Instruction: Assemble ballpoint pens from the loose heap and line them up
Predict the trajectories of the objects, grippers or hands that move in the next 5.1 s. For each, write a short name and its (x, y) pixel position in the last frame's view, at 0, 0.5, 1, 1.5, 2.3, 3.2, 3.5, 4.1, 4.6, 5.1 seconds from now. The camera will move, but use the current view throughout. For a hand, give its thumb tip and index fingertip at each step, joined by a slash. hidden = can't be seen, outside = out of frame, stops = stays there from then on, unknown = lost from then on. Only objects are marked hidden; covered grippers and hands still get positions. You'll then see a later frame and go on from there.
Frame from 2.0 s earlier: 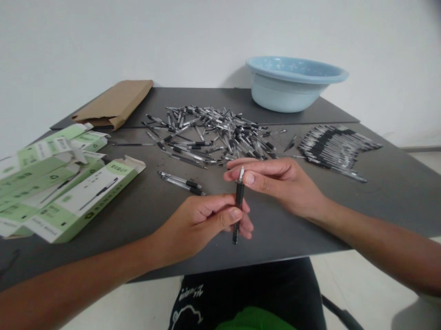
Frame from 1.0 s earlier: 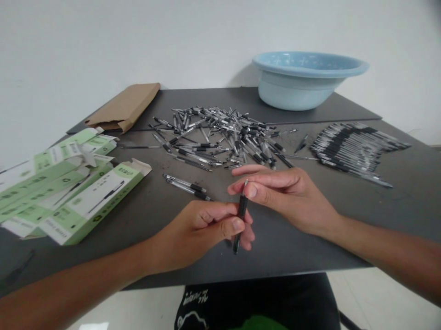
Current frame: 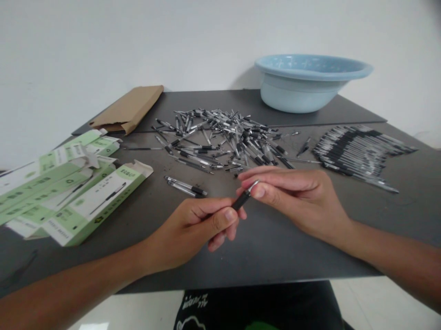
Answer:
clear pen with black grip and silver tip: (235, 207) (234, 208) (234, 209) (234, 212) (232, 206) (230, 217) (232, 215) (228, 207) (225, 200) (229, 205)
left hand: (240, 211)/(241, 230) (240, 211)/(245, 230) (237, 212)/(245, 231) (237, 214)/(243, 234) (234, 201)/(236, 224) (238, 227)/(226, 233) (235, 220)/(227, 233) (228, 209)/(225, 227) (226, 199)/(226, 219) (229, 208)/(228, 225)
right hand: (248, 196)/(242, 188) (249, 203)/(245, 191) (244, 211)/(236, 201) (243, 215)/(237, 206) (260, 169)/(274, 192) (244, 196)/(268, 205) (244, 202)/(264, 211) (241, 212)/(258, 220) (240, 213)/(260, 220) (243, 206)/(260, 215)

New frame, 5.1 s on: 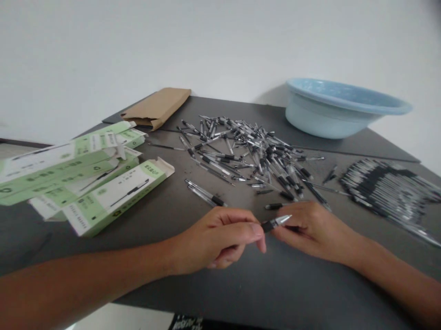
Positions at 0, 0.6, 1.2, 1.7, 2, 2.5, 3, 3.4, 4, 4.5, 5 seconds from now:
clear pen with black grip and silver tip: (263, 227) (261, 232) (261, 222) (261, 220) (261, 218) (262, 219) (258, 219) (258, 214) (260, 227) stops
clear pen cap with black clip: hidden hidden hidden hidden hidden hidden hidden (251, 134) (285, 184) (276, 196) (299, 208)
left hand: (264, 231)/(261, 251) (274, 243)/(261, 255) (263, 229)/(257, 246) (261, 225)/(257, 244) (261, 225)/(259, 244) (262, 224)/(258, 245) (260, 222)/(253, 244) (259, 220)/(255, 240) (263, 224)/(258, 251) (258, 221)/(258, 248) (259, 222)/(256, 249)
right hand: (269, 228)/(284, 241) (270, 185)/(263, 174) (238, 136)/(235, 136) (243, 137)/(244, 134) (245, 139)/(240, 136) (241, 140)/(238, 140) (240, 139)/(238, 141) (245, 140)/(243, 137) (290, 194)/(276, 183) (288, 199)/(271, 194) (302, 209)/(290, 195)

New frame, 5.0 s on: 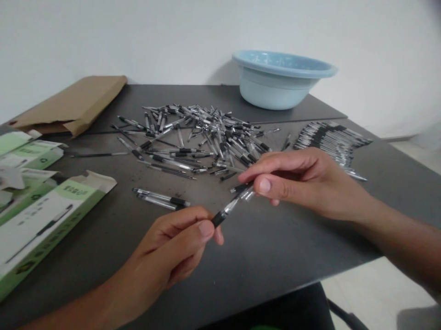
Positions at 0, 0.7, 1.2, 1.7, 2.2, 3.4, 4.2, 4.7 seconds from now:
clear pen with black grip and silver tip: (215, 222) (219, 225) (221, 227) (222, 229) (227, 234) (218, 233) (232, 246) (375, 177)
clear pen cap with black clip: (246, 192) (248, 198) (249, 206) (248, 205) (245, 219) (240, 217) (252, 217) hidden
left hand: (212, 218)/(218, 245) (213, 224)/(214, 249) (218, 224)/(219, 251) (222, 228)/(226, 256) (230, 236)/(235, 262) (230, 231)/(227, 261) (229, 250)/(225, 277) (218, 242)/(234, 242)
right hand: (249, 193)/(236, 181) (259, 221)/(250, 188) (258, 224)/(251, 193) (259, 216)/(250, 195) (260, 237)/(246, 212) (253, 231)/(240, 209) (241, 259)/(232, 238) (341, 172)/(335, 164)

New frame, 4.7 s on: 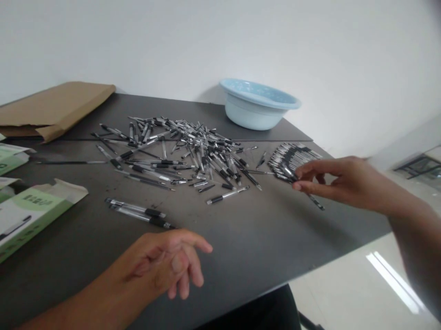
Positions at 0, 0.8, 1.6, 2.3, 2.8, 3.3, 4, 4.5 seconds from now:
clear pen with black grip and silver tip: (307, 193) (307, 188) (317, 191) hidden hidden (295, 190) stops
clear pen barrel with black grip: (227, 194) (227, 194) (227, 194) (229, 196) (230, 199) (202, 243) (192, 232) (194, 244)
left hand: (186, 252)/(206, 254) (191, 277)/(199, 268) (196, 282)/(201, 271) (206, 284)/(211, 279) (208, 282)/(210, 287) (197, 256)/(202, 226) (190, 227)/(197, 234) (198, 238)/(203, 251)
right hand: (297, 188)/(294, 181) (297, 190)/(293, 188) (308, 194)/(304, 191) (241, 195)/(236, 193) (232, 201)/(227, 200) (207, 259)/(204, 243) (254, 167)/(254, 164) (257, 172)/(253, 172)

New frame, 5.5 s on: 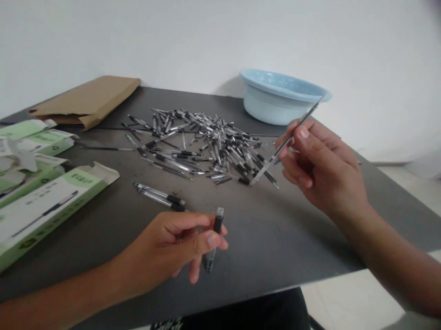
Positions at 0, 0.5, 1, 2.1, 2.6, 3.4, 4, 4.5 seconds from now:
thin black ink refill: (287, 140) (266, 165) (270, 164) (219, 225) (219, 220) (217, 218) (217, 219) (220, 220)
left hand: (221, 234)/(226, 242) (222, 240)/(227, 241) (222, 241)/(226, 240) (224, 239)/(225, 239) (221, 232)/(224, 236) (220, 229)/(226, 232) (220, 227)/(227, 232) (222, 228)/(228, 235)
right hand: (294, 131)/(287, 140) (270, 157)/(271, 166) (274, 153)/(274, 168) (317, 120)/(291, 129) (266, 166)/(266, 166) (287, 144)/(285, 142) (285, 148)/(282, 144) (276, 146)/(273, 144)

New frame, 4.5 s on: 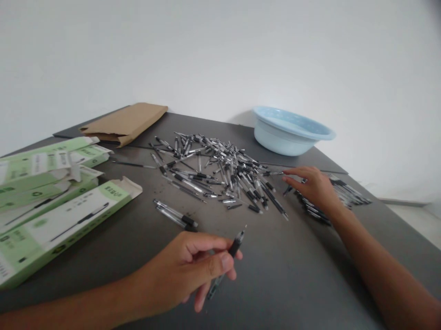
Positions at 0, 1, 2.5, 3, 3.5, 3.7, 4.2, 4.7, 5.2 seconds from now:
clear pen barrel with black grip: (225, 266) (225, 261) (226, 267) (222, 259) (220, 255) (224, 254) (225, 255) (198, 242) (195, 241)
thin black ink refill: (234, 247) (235, 247) (236, 253) (231, 238) (228, 240) (231, 244) (233, 250) (202, 233) (199, 233)
clear pen cap with black clip: hidden hidden (262, 162) (254, 187) (250, 225) (259, 223) (267, 225) (223, 279) (232, 257)
left hand: (238, 256)/(240, 264) (240, 254)/(244, 268) (241, 261)/(244, 276) (233, 247)/(235, 258) (229, 245)/(230, 253) (230, 252)/(230, 264) (233, 256)/(232, 271) (225, 245)/(204, 266) (235, 254)/(212, 265)
right hand: (286, 177)/(282, 174) (261, 168)/(264, 167) (264, 163)/(262, 164) (259, 191)/(251, 188) (257, 238)/(249, 223) (265, 232)/(251, 222) (275, 230)/(259, 222) (236, 301)/(221, 281) (236, 282)/(229, 253)

